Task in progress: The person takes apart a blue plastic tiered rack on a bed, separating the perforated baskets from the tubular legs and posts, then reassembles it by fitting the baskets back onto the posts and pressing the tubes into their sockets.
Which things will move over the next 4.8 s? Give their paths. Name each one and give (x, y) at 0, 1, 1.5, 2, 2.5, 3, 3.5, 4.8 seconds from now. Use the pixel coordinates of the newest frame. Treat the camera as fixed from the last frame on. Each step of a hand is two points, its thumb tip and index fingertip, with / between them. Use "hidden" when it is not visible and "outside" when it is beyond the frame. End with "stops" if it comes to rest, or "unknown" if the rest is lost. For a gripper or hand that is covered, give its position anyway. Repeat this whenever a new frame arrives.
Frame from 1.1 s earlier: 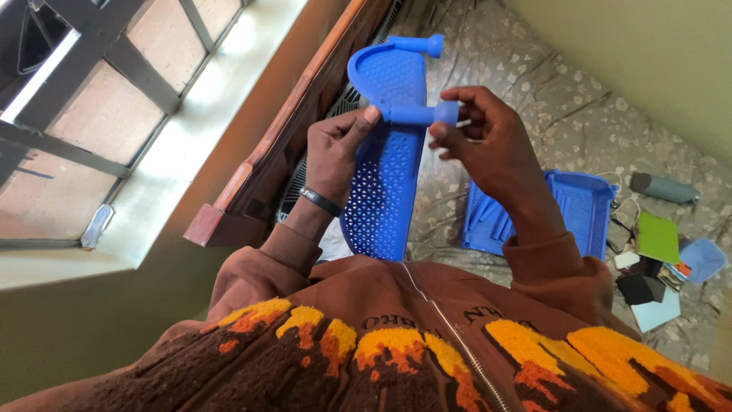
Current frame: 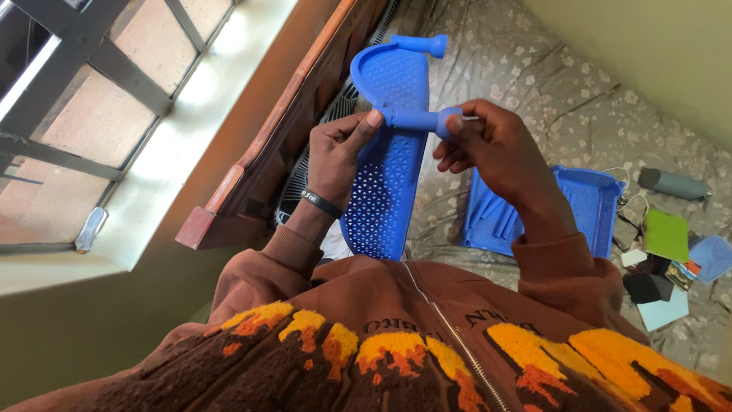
blue perforated rack basket: (387, 154) (387, 153) (387, 153) (385, 153) (378, 146) (419, 161) (452, 167) (460, 177)
short blue plastic leg: (429, 120) (428, 124) (432, 123) (440, 125) (461, 130) (466, 234) (474, 251) hidden
short blue plastic leg: (423, 45) (422, 46) (422, 46) (419, 47) (399, 44) (469, 84) hidden hidden
left hand: (378, 118)/(388, 118) (379, 120)/(388, 119) (376, 119)/(386, 117) (374, 120)/(384, 118) (371, 126)/(378, 130) (416, 150)/(417, 151) (448, 180)/(450, 174) (450, 181)/(452, 174)
right hand: (449, 125)/(446, 118) (449, 113)/(439, 135) (438, 133)/(438, 124) (439, 142)/(450, 110) (479, 137)/(462, 147) (472, 226)/(467, 225) (467, 246)/(465, 241) (466, 242)/(462, 242)

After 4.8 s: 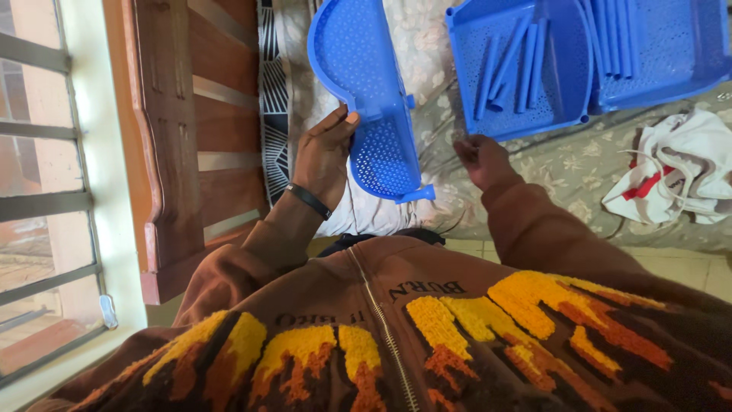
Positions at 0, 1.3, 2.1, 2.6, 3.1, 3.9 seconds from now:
blue perforated rack basket: (368, 101) (328, 95) (305, 119) (294, 151) (262, 136) (276, 156)
short blue plastic leg: hidden outside (262, 5) (281, 73) (274, 89) (293, 102)
left hand: (354, 118)/(363, 101) (330, 144)/(341, 130) (275, 105)/(286, 89) (250, 95)/(272, 113) (242, 108)/(261, 129) (243, 118)/(269, 125)
right hand: (473, 134)/(470, 137) (383, 109)/(396, 88) (312, 155)/(321, 84) (322, 89)/(329, 83) (276, 101)/(285, 74) (292, 75)/(314, 108)

